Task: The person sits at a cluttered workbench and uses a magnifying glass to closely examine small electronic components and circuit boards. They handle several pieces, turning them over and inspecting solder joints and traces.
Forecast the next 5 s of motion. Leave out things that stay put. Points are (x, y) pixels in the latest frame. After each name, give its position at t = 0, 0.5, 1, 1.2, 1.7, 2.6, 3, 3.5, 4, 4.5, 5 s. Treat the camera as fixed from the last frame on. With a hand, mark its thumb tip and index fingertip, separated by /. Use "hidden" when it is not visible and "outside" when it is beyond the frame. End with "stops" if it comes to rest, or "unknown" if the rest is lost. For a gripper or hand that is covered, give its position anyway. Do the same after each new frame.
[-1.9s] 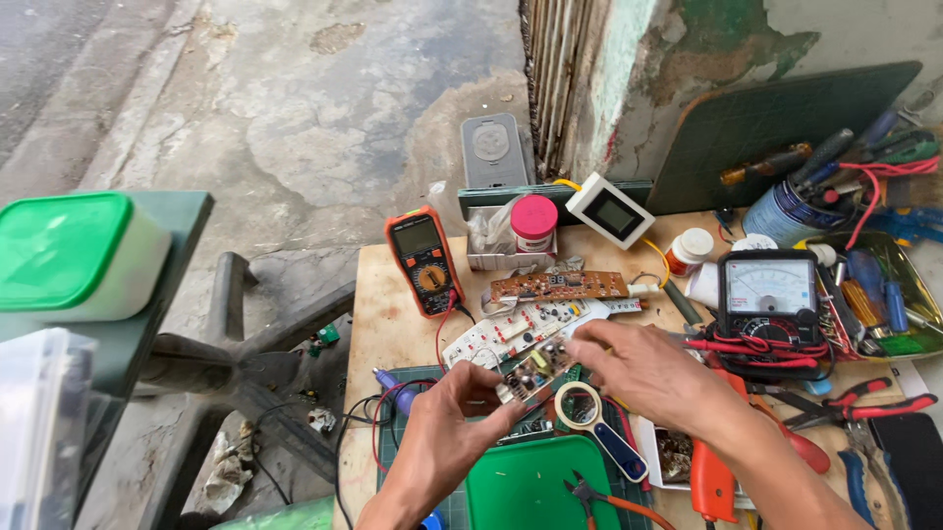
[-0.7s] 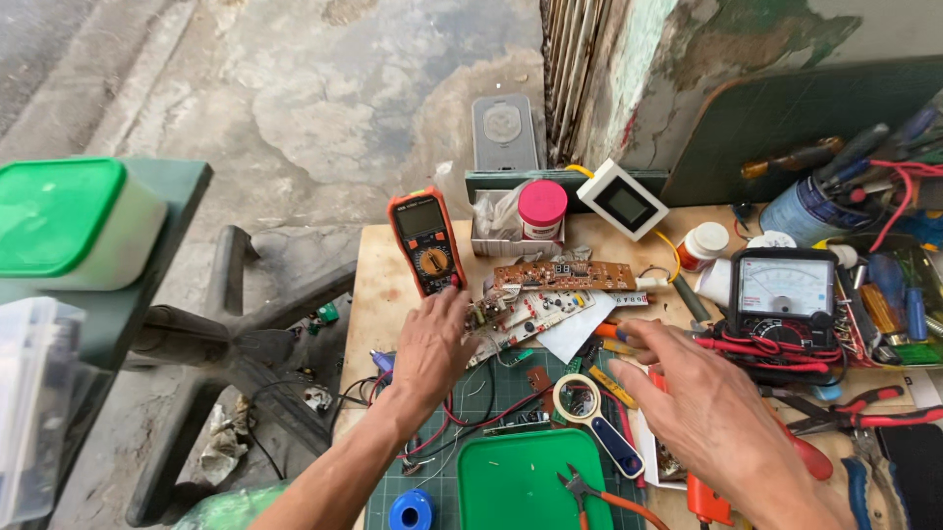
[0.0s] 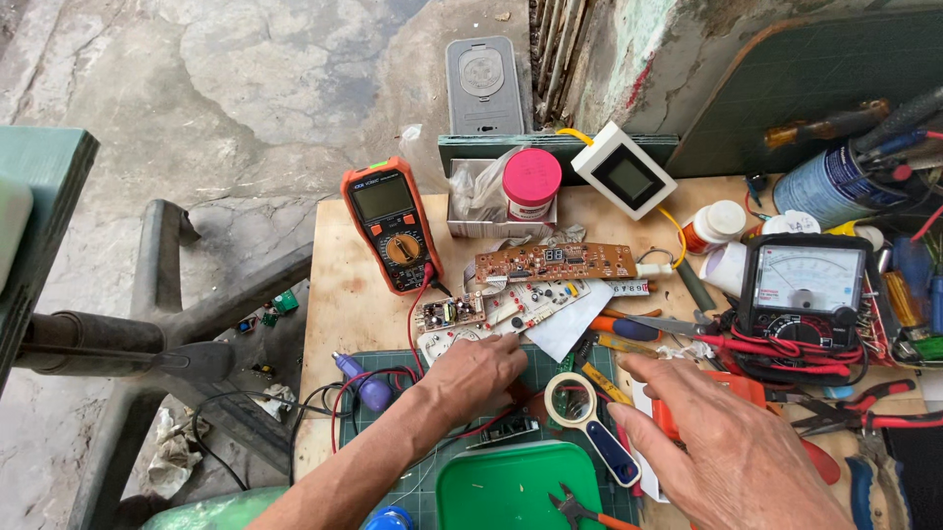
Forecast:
short brown rectangular circuit board: (516, 393) (498, 357) stops
narrow green circuit board: (504, 430) (504, 430) (493, 410) (488, 402) (514, 408) (541, 454) (540, 456) (540, 449) (532, 447) (531, 441) (530, 471)
left hand: (505, 391)/(508, 373) (500, 411)/(491, 414) (494, 421)/(484, 426) (481, 387)/(478, 409) (480, 380)/(512, 410) (483, 470)/(506, 425) (482, 474)/(502, 429) (485, 466)/(508, 428) (475, 458)/(495, 423) (467, 455)/(491, 427) (497, 474)/(506, 472)
right hand: (622, 420)/(623, 357) (621, 435)/(622, 370) (647, 412)/(657, 347) (639, 408)/(647, 355) (562, 406)/(546, 400) (611, 416)/(578, 399) (602, 414)/(573, 400) (607, 407)/(575, 392) (589, 435)/(565, 397) (584, 439)/(557, 389) (581, 444)/(553, 418)

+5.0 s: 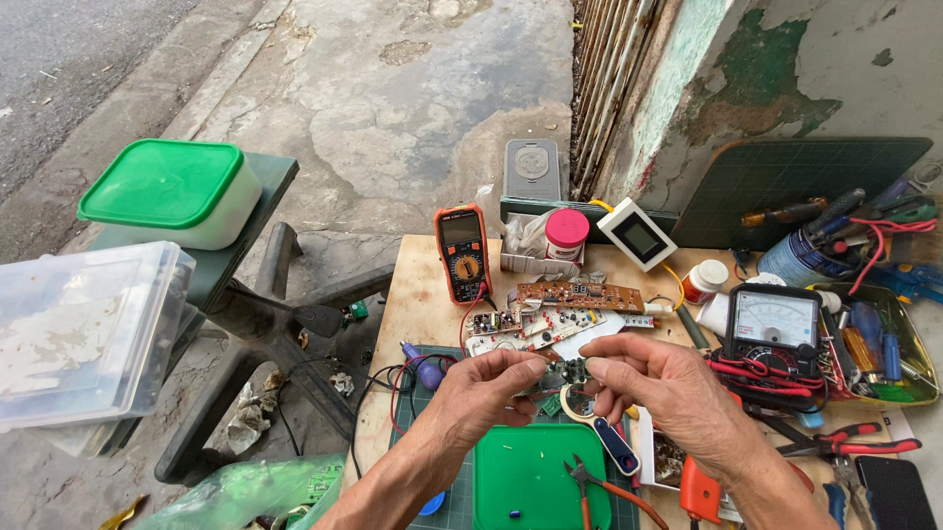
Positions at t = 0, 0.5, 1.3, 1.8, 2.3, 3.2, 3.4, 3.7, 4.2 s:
narrow green circuit board: (561, 371) (565, 374) (570, 375) (570, 376) (568, 377) (546, 433) (539, 455) (533, 462) (536, 464)
magnifying glass with cream rim and blue handle: (594, 420) (594, 420) (594, 420) (594, 420) (594, 420) (594, 420) (594, 419) (603, 411) (609, 388)
left hand: (542, 363)/(545, 373) (546, 361)/(543, 390) (565, 396)/(549, 388) (565, 398)/(549, 390) (566, 399)/(565, 379) (548, 433)/(535, 407) (540, 448)/(530, 428) (531, 465)/(521, 435) (529, 457)/(525, 437)
right hand: (595, 363)/(577, 358) (595, 356)/(577, 366) (590, 373)/(576, 340) (588, 374)/(576, 342) (586, 377)/(573, 343) (583, 366)/(587, 393) (599, 393)/(591, 400) (608, 427)/(614, 414) (617, 412)/(618, 403)

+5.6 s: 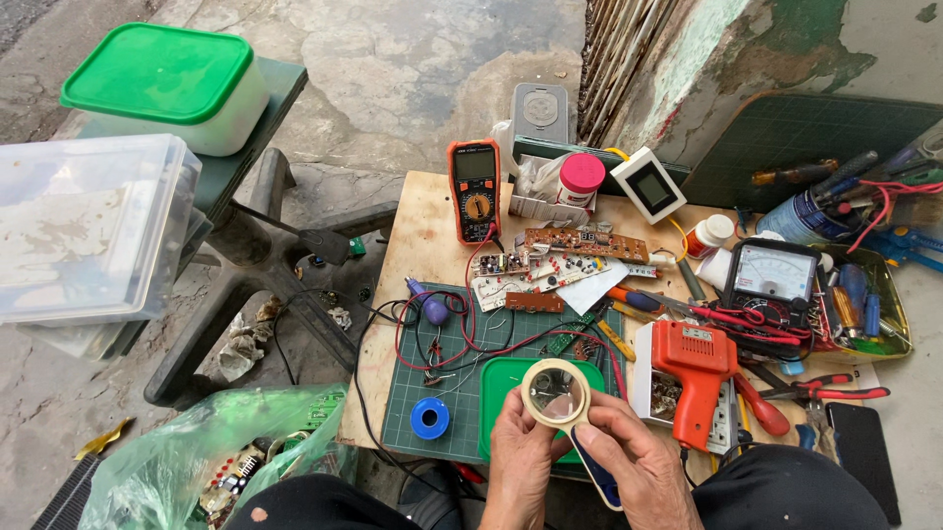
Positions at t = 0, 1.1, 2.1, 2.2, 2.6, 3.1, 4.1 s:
magnifying glass with cream rim and blue handle: (569, 424) (567, 425) (567, 427) (567, 426) (566, 427) (565, 430) (569, 447)
right hand: (583, 434)/(567, 422) (582, 438)/(566, 423) (580, 438)/(565, 423) (581, 438)/(566, 421) (581, 439)/(565, 423) (580, 440)/(564, 428) (580, 457)/(576, 451)

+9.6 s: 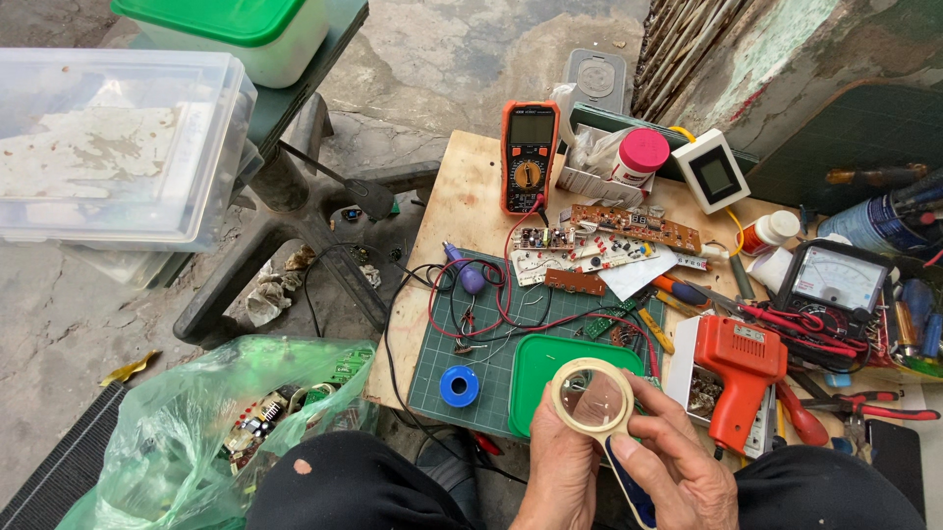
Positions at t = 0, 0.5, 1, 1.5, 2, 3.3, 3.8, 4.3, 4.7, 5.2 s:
narrow green circuit board: hidden hidden hidden hidden (610, 373) (653, 362) stops
magnifying glass with cream rim and blue handle: (604, 434) (603, 435) (600, 435) (600, 434) (596, 421) (625, 414) stops
left hand: (612, 382)/(601, 372) (610, 382)/(601, 375) (613, 384)/(600, 385) (609, 380)/(599, 378) (609, 374)/(595, 380) (640, 357)/(637, 367) (638, 359)/(633, 368) (634, 361)/(633, 365) (632, 358)/(636, 359) (630, 358)/(635, 373)
right hand: (617, 446)/(605, 435) (616, 444)/(605, 434) (613, 444)/(603, 437) (613, 443)/(605, 439) (605, 428)/(603, 420) (638, 424)/(628, 421) (635, 423)/(624, 415) (637, 423)/(627, 423) (638, 425)/(623, 412) (636, 426)/(621, 412)

